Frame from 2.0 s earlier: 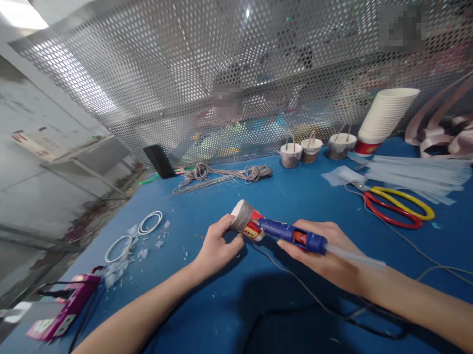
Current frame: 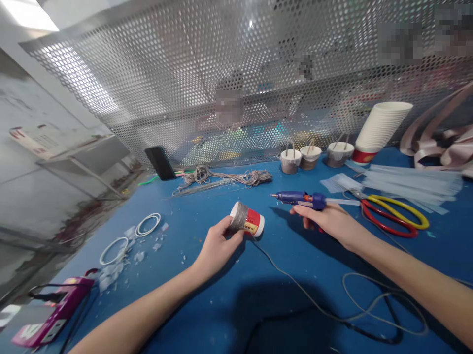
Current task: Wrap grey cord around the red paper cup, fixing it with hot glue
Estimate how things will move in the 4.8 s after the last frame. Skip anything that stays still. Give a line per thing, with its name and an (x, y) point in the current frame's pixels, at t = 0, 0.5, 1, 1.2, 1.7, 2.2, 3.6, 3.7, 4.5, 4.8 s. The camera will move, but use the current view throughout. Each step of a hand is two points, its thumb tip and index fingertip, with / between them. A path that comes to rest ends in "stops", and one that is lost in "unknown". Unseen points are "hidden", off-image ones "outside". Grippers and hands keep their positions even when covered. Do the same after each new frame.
red paper cup partly wrapped in grey cord: (248, 220) (245, 216) (243, 216) (243, 218) (254, 241) stops
long grey cord strand: (302, 288) (302, 288) (301, 296) (300, 296) (326, 308) (329, 310) (334, 315) (333, 314) (338, 318) (338, 318)
left hand: (242, 232)/(242, 234) (239, 229)/(239, 231) (239, 234)/(242, 228) (241, 236)/(245, 226) (249, 245)/(258, 233) (250, 250)/(259, 236) (251, 247)/(249, 249) (249, 246)/(248, 249) (247, 247)/(242, 254) (247, 248)/(243, 253)

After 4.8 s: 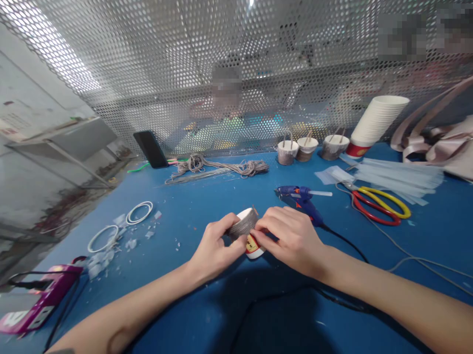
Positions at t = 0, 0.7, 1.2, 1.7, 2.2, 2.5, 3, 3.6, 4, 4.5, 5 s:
red paper cup partly wrapped in grey cord: (248, 232) (247, 233) (248, 234) (248, 232) (249, 235) (247, 225) (251, 217) (245, 216) (246, 219) (242, 211) (248, 217)
long grey cord strand: (327, 296) (399, 262) (402, 263) (402, 264) (402, 264) (399, 266) (399, 266) (398, 267) (399, 267) (391, 265) (391, 265)
left hand: (242, 235)/(238, 240) (241, 233)/(234, 241) (241, 233)/(232, 243) (238, 235)/(234, 242) (231, 219)/(224, 236) (229, 221)/(229, 236) (235, 222)/(250, 217) (239, 224)/(242, 221) (242, 225)/(243, 226) (234, 217)/(236, 215) (240, 225)/(243, 220)
right hand: (255, 228)/(260, 236) (256, 228)/(260, 237) (256, 226)/(260, 233) (255, 228)/(258, 231) (261, 213)/(260, 228) (249, 248)/(250, 216) (253, 236)/(257, 208) (258, 227)/(257, 222) (261, 225)/(256, 229) (315, 230)/(317, 239) (292, 203)/(291, 203)

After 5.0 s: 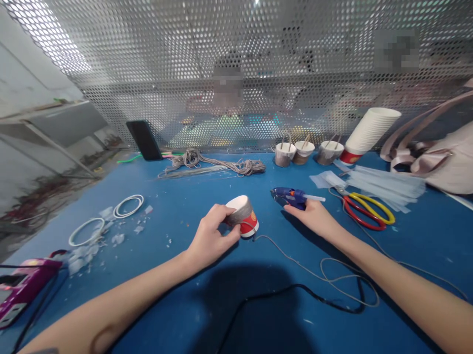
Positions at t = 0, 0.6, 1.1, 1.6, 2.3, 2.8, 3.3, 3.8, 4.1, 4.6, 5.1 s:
red paper cup partly wrapped in grey cord: (243, 216) (239, 212) (240, 212) (240, 213) (240, 213) (241, 215) (241, 215) (242, 216) (241, 215) (242, 216) (236, 207)
blue hot glue gun: (291, 198) (281, 238) (278, 243) (281, 240) (279, 245) (288, 232) (288, 232) (291, 230) (289, 233) (291, 230) (296, 194)
left hand: (235, 224)/(238, 219) (234, 222)/(236, 219) (235, 223)/(237, 220) (234, 222)/(236, 220) (233, 223)/(235, 221) (232, 223)/(234, 220) (232, 223)/(234, 220) (233, 223)/(234, 221) (233, 224)/(234, 221) (233, 223)/(234, 220) (229, 214)/(230, 212)
right hand: (287, 205)/(286, 204) (272, 246)/(280, 251) (270, 251)/(274, 249) (273, 247)/(277, 246) (270, 249)/(275, 250) (276, 236)/(290, 249) (276, 237)/(291, 249) (277, 235)/(292, 248) (276, 238)/(292, 251) (278, 234)/(292, 247) (288, 199)/(284, 207)

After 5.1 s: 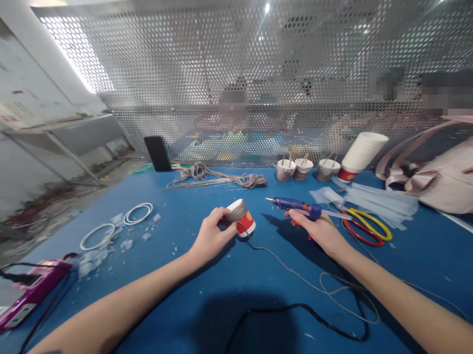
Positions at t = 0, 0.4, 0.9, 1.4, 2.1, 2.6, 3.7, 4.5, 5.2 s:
red paper cup partly wrapped in grey cord: (241, 217) (240, 214) (249, 210) (244, 199) (250, 226) (251, 224) (249, 227) (248, 228) (246, 220)
long grey cord strand: (299, 276) (299, 276) (299, 276) (291, 270) (309, 283) (309, 286) (310, 285) (310, 283) (298, 274)
left hand: (234, 224)/(235, 222) (234, 221)/(234, 221) (244, 219)/(244, 219) (241, 209)/(243, 210) (244, 226)/(247, 227) (247, 228)/(244, 229) (245, 228)/(239, 232) (246, 227)/(238, 233) (240, 219)/(236, 226)
right hand: (290, 211)/(286, 220) (287, 211)/(290, 214) (265, 231)/(272, 223) (250, 218)/(257, 215) (255, 223)/(258, 225) (257, 226)/(260, 231) (259, 226)/(259, 231) (258, 226)/(260, 232) (295, 292)/(285, 271)

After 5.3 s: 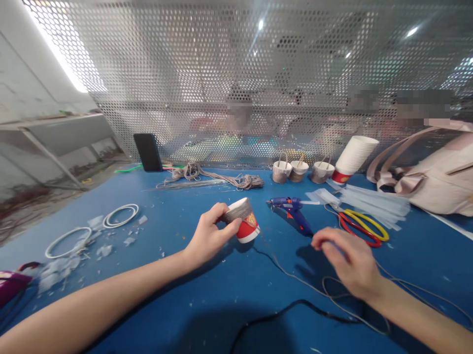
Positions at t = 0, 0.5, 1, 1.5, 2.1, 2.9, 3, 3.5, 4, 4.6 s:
red paper cup partly wrapped in grey cord: (243, 219) (244, 219) (245, 222) (246, 223) (246, 223) (247, 225) stops
blue hot glue gun: (289, 206) (286, 206) (301, 223) (295, 248) (294, 249) (298, 244) (299, 244) (299, 248) (300, 245) (301, 243)
left hand: (237, 219)/(232, 225) (236, 220)/(233, 228) (241, 226)/(234, 229) (242, 229)/(236, 233) stops
right hand: (316, 245)/(310, 246) (281, 213)/(278, 211) (290, 230)/(293, 242) (281, 254)/(289, 263) (281, 254)/(289, 261) (285, 251)/(297, 265) (285, 250)/(298, 264) (283, 253)/(295, 266) (285, 251)/(299, 265) (285, 247)/(302, 263)

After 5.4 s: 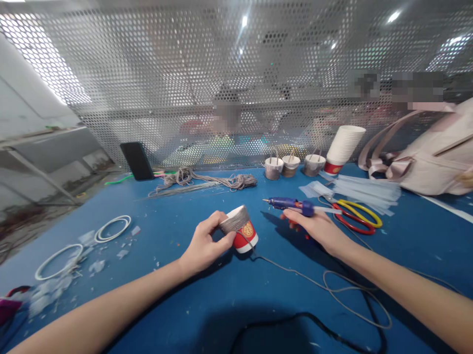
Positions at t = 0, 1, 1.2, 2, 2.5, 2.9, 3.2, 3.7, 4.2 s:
red paper cup partly wrapped in grey cord: (241, 229) (242, 232) (243, 236) (246, 243) stops
long grey cord strand: (303, 275) (387, 268) (385, 268) (375, 286) (376, 287) (376, 287) (376, 286) (380, 284) (381, 283)
left hand: (233, 231)/(229, 235) (240, 238)/(231, 244) (241, 240)/(232, 246) (243, 244)/(234, 251) (245, 246)/(236, 253) (243, 244)/(234, 252) stops
right hand: (285, 209)/(283, 220) (254, 243)/(256, 250) (260, 246)/(262, 249) (259, 246)/(261, 252) (256, 247)/(260, 253) (256, 245)/(259, 251) (257, 244)/(260, 250) (258, 242)/(260, 247) (259, 238)/(261, 244)

